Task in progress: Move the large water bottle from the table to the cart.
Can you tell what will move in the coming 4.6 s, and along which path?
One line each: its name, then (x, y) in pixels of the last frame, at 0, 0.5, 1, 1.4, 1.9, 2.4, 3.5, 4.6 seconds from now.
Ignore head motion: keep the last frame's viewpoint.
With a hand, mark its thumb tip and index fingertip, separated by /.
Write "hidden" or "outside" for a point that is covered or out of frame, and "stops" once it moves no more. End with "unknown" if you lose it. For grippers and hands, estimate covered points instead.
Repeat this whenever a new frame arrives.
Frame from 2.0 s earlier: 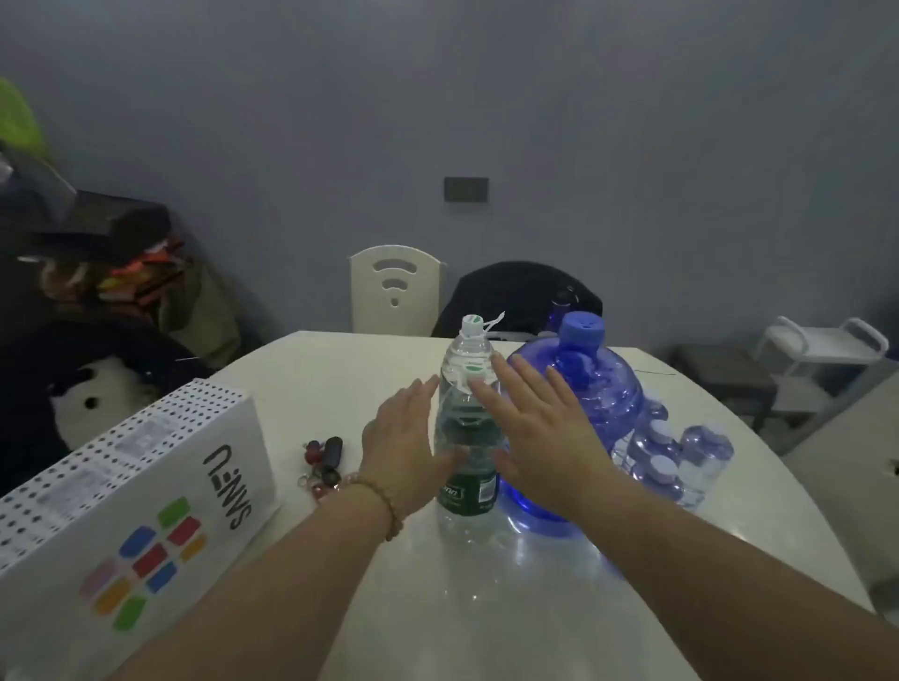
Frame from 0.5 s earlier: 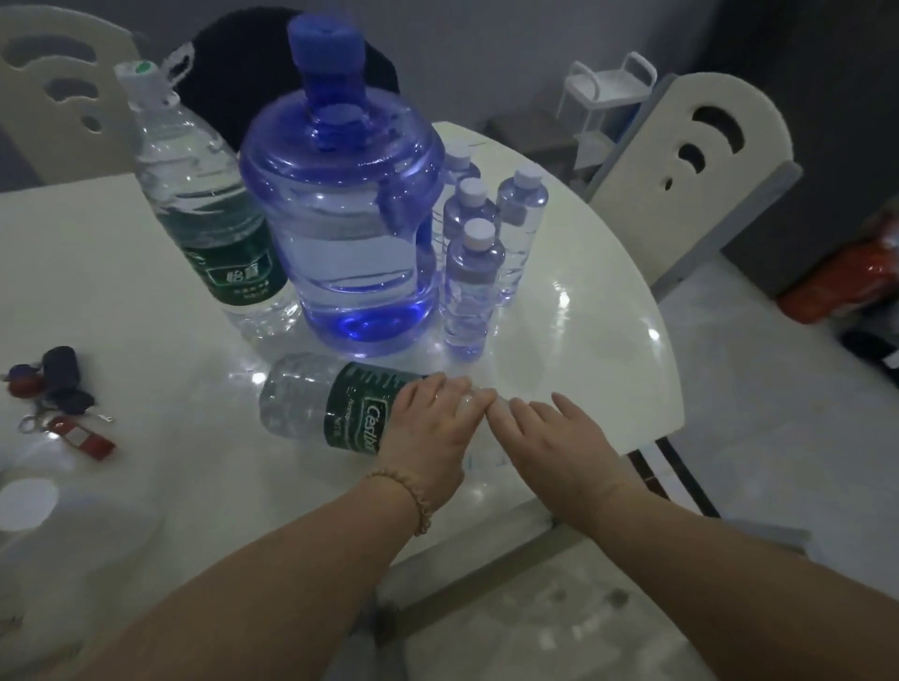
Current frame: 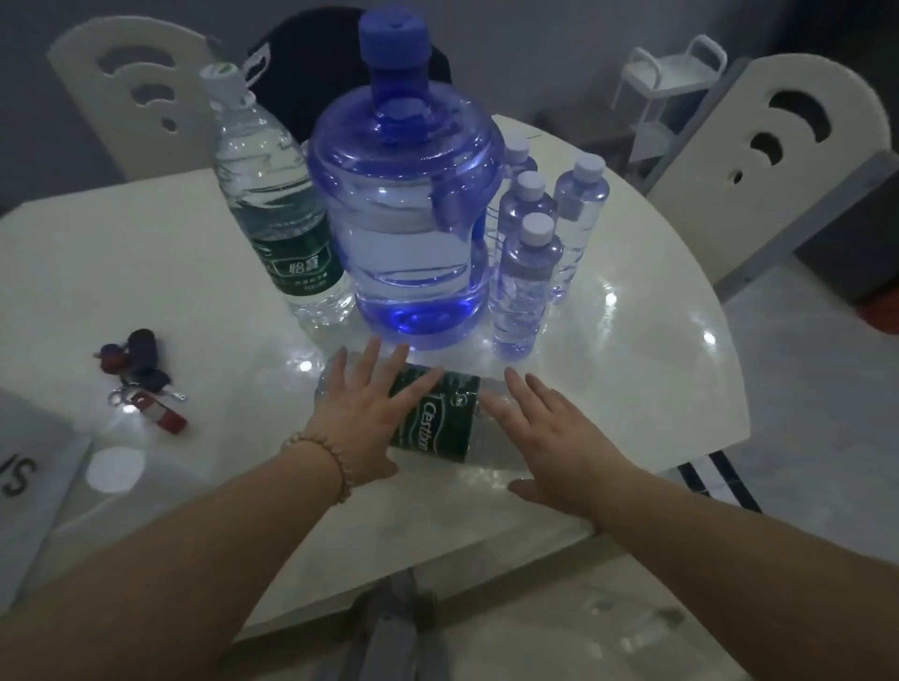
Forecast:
large green-label water bottle: (438, 414) (438, 418) (690, 411) outside outside outside (811, 1) (709, 48)
left hand: (402, 464)/(435, 359) (402, 450)/(434, 363) (620, 444)/(672, 355) outside outside outside (784, 23)/outside (685, 51)/(719, 40)
right hand: (509, 487)/(480, 390) (494, 479)/(455, 384) (756, 491)/(728, 372) outside outside outside (838, 33)/outside (709, 65)/(722, 48)

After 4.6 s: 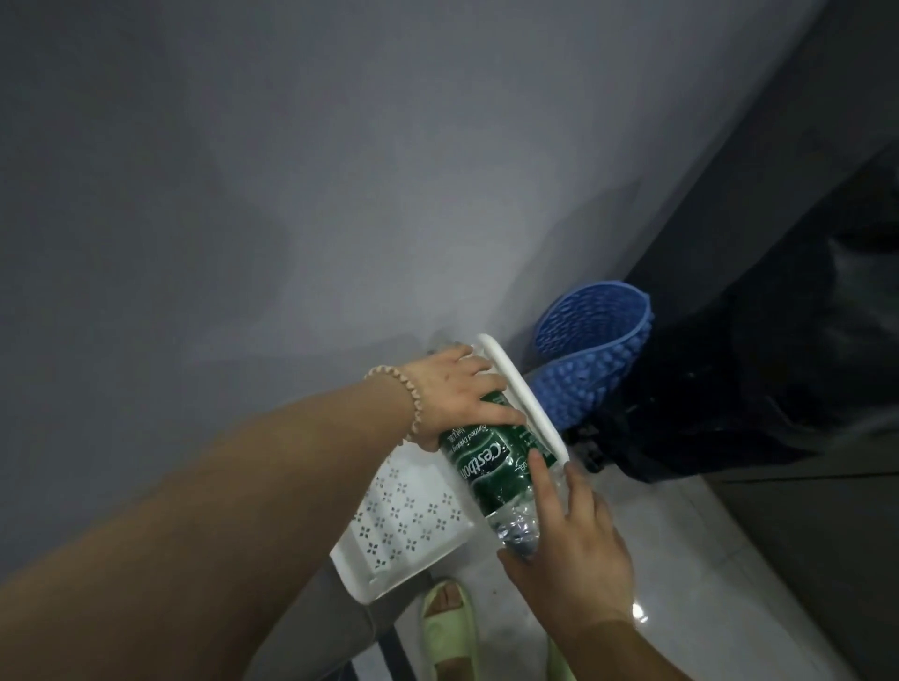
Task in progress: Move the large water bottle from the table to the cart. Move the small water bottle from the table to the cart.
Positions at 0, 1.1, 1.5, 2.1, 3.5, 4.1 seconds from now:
large green-label water bottle: (494, 461) (479, 449) (470, 478) (474, 454) stops
left hand: (434, 445)/(525, 408) (442, 447)/(502, 400) (475, 604)/(518, 515) unknown
right hand: (495, 574)/(533, 459) (477, 540)/(520, 454) (578, 679)/(594, 557) unknown

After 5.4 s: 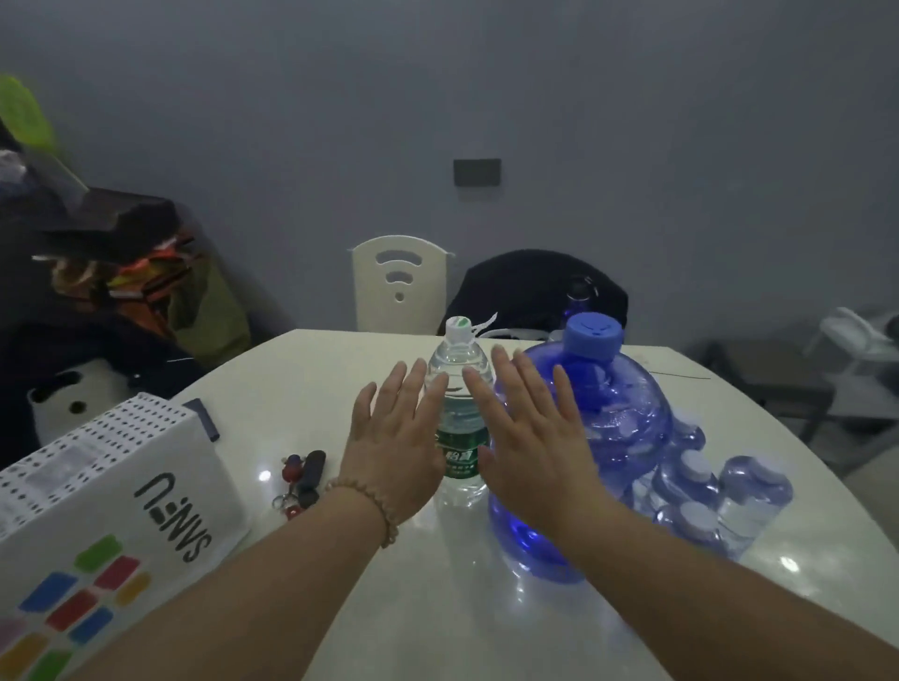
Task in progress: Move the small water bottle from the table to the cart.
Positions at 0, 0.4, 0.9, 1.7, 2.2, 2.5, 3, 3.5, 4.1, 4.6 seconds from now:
large green-label water bottle: (459, 414) (443, 414) (457, 446) (550, 646) (563, 655) (556, 663) outside outside outside outside
left hand: (442, 439)/(440, 369) (430, 414)/(418, 346) (483, 470)/(461, 398) outside (508, 677)/(577, 595) (512, 666)/(572, 600) outside outside outside outside
right hand: (478, 446)/(472, 366) (434, 378)/(437, 317) (462, 464)/(443, 407) outside outside/(601, 647) outside/(588, 630) outside unknown

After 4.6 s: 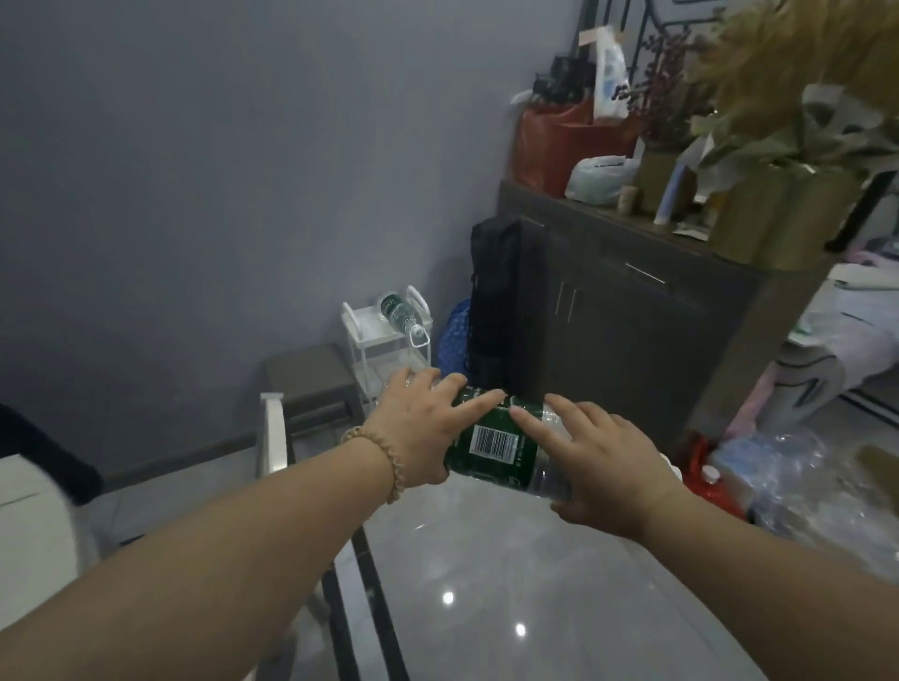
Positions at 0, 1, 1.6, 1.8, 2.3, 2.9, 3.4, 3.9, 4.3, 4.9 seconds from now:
large green-label water bottle: (503, 442) (384, 300) (379, 292) (376, 294) (370, 305) (372, 309) (371, 299) (376, 295) (376, 295) hidden
left hand: (458, 462)/(499, 384) (366, 312)/(388, 279) (365, 297)/(385, 282) (364, 297)/(386, 283) (359, 307)/(385, 298) (360, 310)/(385, 299) (365, 312)/(381, 288) (397, 291)/(394, 263) (366, 281)/(359, 241) (220, 503)/(164, 419)
right hand: (545, 504)/(517, 401) (402, 326)/(396, 275) (384, 309)/(391, 273) (378, 307)/(387, 276) (362, 315)/(380, 291) (362, 323)/(381, 296) (370, 310)/(383, 284) (410, 287)/(407, 259) (385, 280)/(375, 241) (267, 471)/(229, 379)

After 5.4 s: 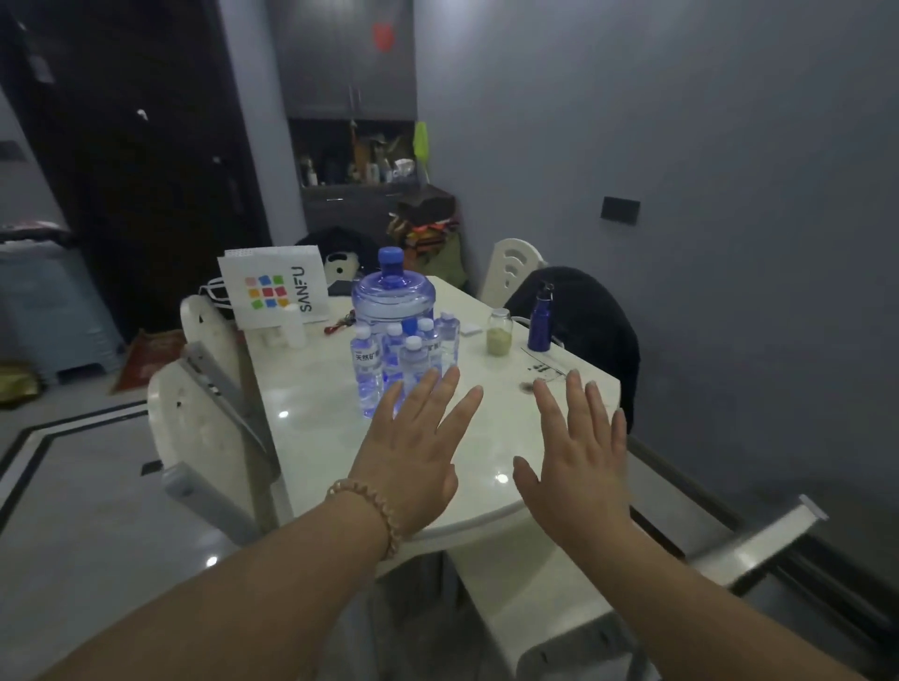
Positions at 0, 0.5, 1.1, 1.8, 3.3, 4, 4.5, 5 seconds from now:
small clear water bottle: (367, 369) (367, 369) (367, 369) (367, 369) (354, 428) (356, 424) (355, 428) (377, 395)
small clear water bottle: (395, 354) (395, 354) (395, 354) (395, 354) (383, 433) (382, 423) (373, 433) (389, 407)
left hand: (465, 451)/(477, 377) (363, 375)/(379, 321) (269, 389)/(298, 356) (353, 341)/(362, 306) (318, 453)/(342, 436) (345, 438)/(360, 411) (327, 446)/(350, 417) (340, 436)/(357, 383)
right hand: (509, 453)/(541, 378) (405, 388)/(425, 328) (328, 372)/(347, 330) (364, 356)/(378, 318) (348, 478)/(350, 457) (346, 447)/(366, 414) (341, 462)/(354, 424) (332, 445)/(357, 401)

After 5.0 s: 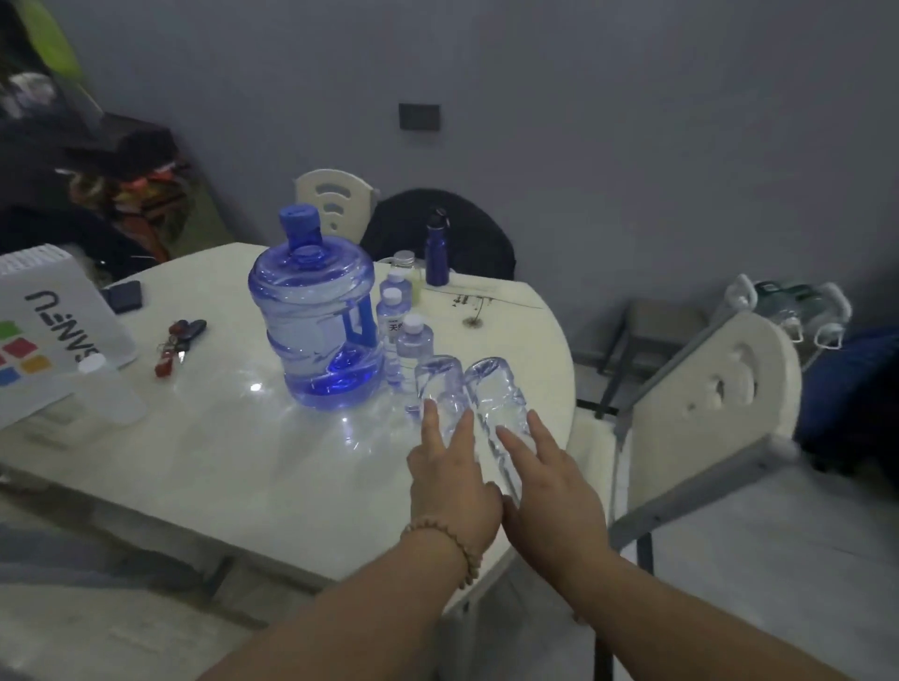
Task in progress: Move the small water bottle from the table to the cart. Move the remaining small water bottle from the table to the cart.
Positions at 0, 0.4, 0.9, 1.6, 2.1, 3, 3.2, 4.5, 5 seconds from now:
small clear water bottle: (444, 404) (799, 436) outside outside (847, 356) (771, 361) stops
small clear water bottle: (500, 407) outside outside outside (886, 359) (794, 366) stops
left hand: (491, 475)/(466, 400) (876, 553)/(867, 447) outside outside (883, 385)/(866, 352) (783, 380)/(780, 361) (779, 379)/(773, 359) (779, 383)/(782, 360) (778, 385)/(781, 358)
right hand: (494, 491)/(502, 421) (886, 576)/outside outside outside (891, 388)/(890, 360) (786, 390)/(793, 371) (782, 385)/(787, 367) (789, 387)/(786, 367) (784, 384)/(791, 361)

